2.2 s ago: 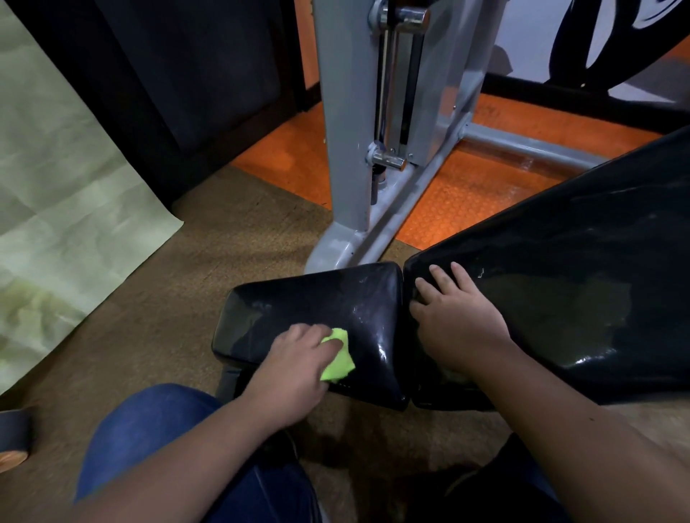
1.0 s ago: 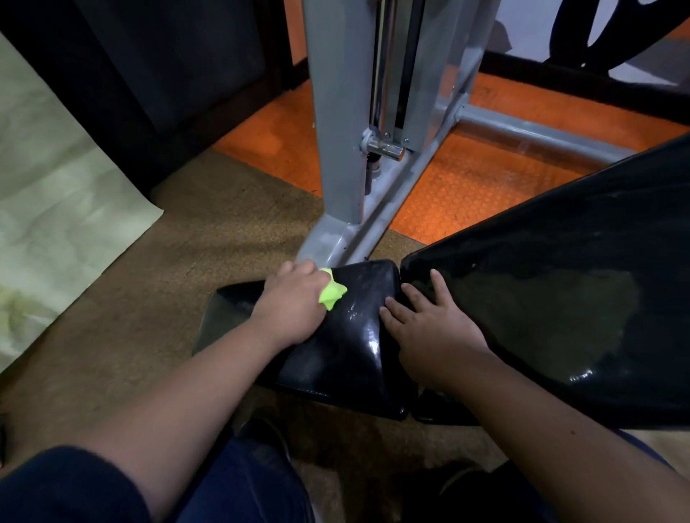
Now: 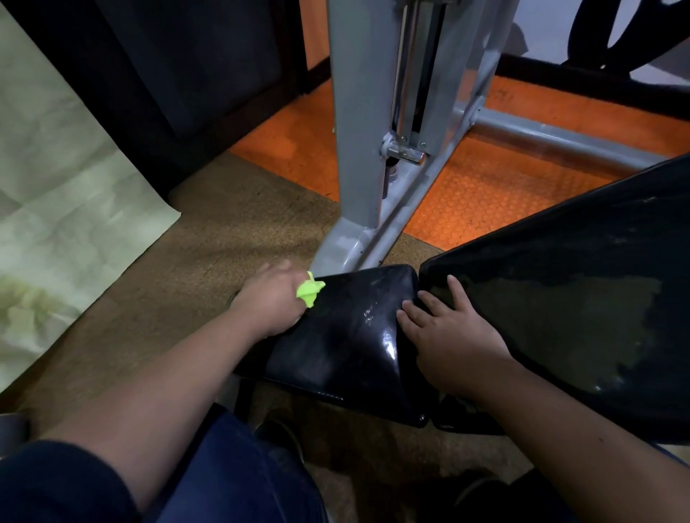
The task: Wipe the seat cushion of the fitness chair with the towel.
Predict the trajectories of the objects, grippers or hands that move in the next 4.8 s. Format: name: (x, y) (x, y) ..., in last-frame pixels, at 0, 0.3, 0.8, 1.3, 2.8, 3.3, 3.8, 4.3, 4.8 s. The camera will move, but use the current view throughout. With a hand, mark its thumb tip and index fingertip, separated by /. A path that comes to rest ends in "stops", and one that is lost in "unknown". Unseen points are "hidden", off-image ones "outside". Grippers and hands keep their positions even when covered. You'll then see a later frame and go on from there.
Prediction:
neon green towel: (309, 290) (307, 305) (319, 338) (325, 355) (292, 327) (292, 308) (293, 289) (277, 285) (252, 291)
left hand: (300, 303)/(306, 292) (300, 318)/(305, 299) (308, 359)/(320, 332) (316, 375)/(324, 342) (283, 345)/(291, 309) (281, 325)/(290, 303) (285, 301)/(291, 291) (267, 296)/(274, 290) (256, 292)/(267, 274)
right hand: (412, 346)/(397, 301) (412, 345)/(396, 302) (412, 343)/(396, 303) (410, 352)/(394, 312) (359, 361)/(347, 325) (348, 363)/(335, 322) (348, 367)/(331, 315) stops

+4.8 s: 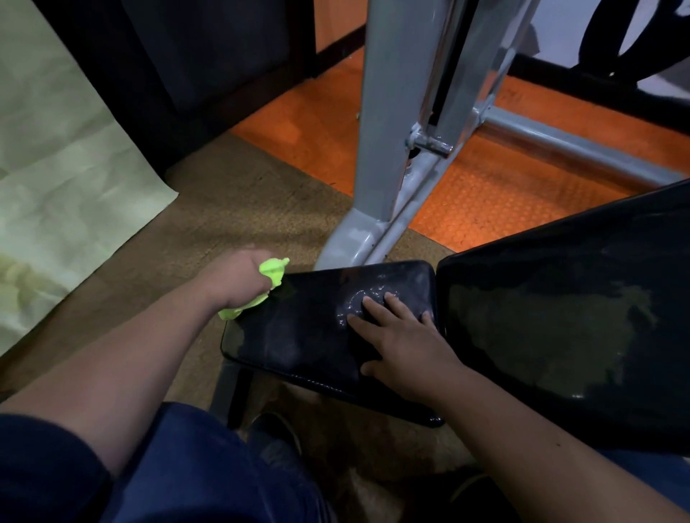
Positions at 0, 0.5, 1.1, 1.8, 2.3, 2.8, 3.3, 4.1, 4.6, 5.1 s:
neon green towel: (264, 280) (255, 286) (269, 308) (342, 255) (397, 259) (222, 314) (319, 387) (474, 450) (482, 232) (688, 164)
left hand: (268, 282)/(280, 263) (251, 294)/(255, 275) (260, 330)/(267, 300) (335, 265)/(338, 242) (403, 252)/(404, 250) (225, 305)/(223, 304) (320, 380)/(295, 384) (472, 424)/(460, 409) (489, 235)/(488, 221) (686, 181)/(685, 165)
right hand: (362, 364)/(348, 309) (360, 363)/(348, 307) (358, 361)/(348, 307) (376, 357)/(379, 327) (384, 373)/(392, 347) (380, 354)/(380, 327) (420, 389)/(418, 385) (523, 405)/(498, 387) (595, 359)/(557, 348) outside

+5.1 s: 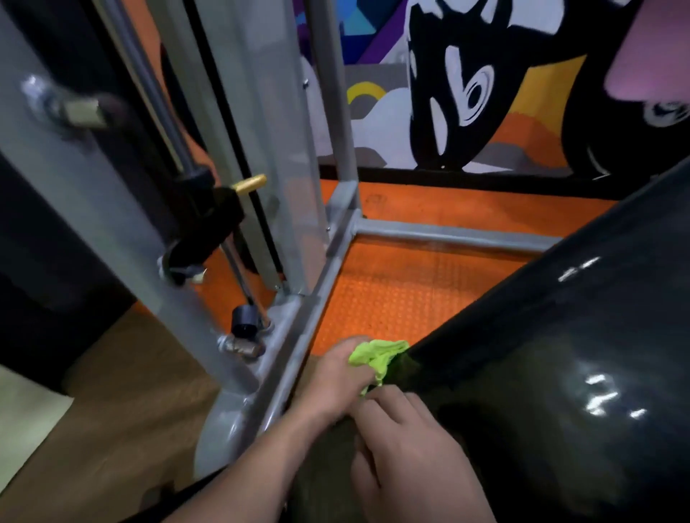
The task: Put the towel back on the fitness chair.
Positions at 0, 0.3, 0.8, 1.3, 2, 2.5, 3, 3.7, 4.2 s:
neon green towel: (377, 356) (642, 170) outside outside hidden outside outside outside outside
left hand: (372, 377)/(383, 351) (626, 203)/(662, 159) outside outside outside outside (567, 452)/(561, 378) outside (637, 193)/(602, 180)
right hand: (356, 453)/(346, 433) outside/(685, 227) outside outside unknown

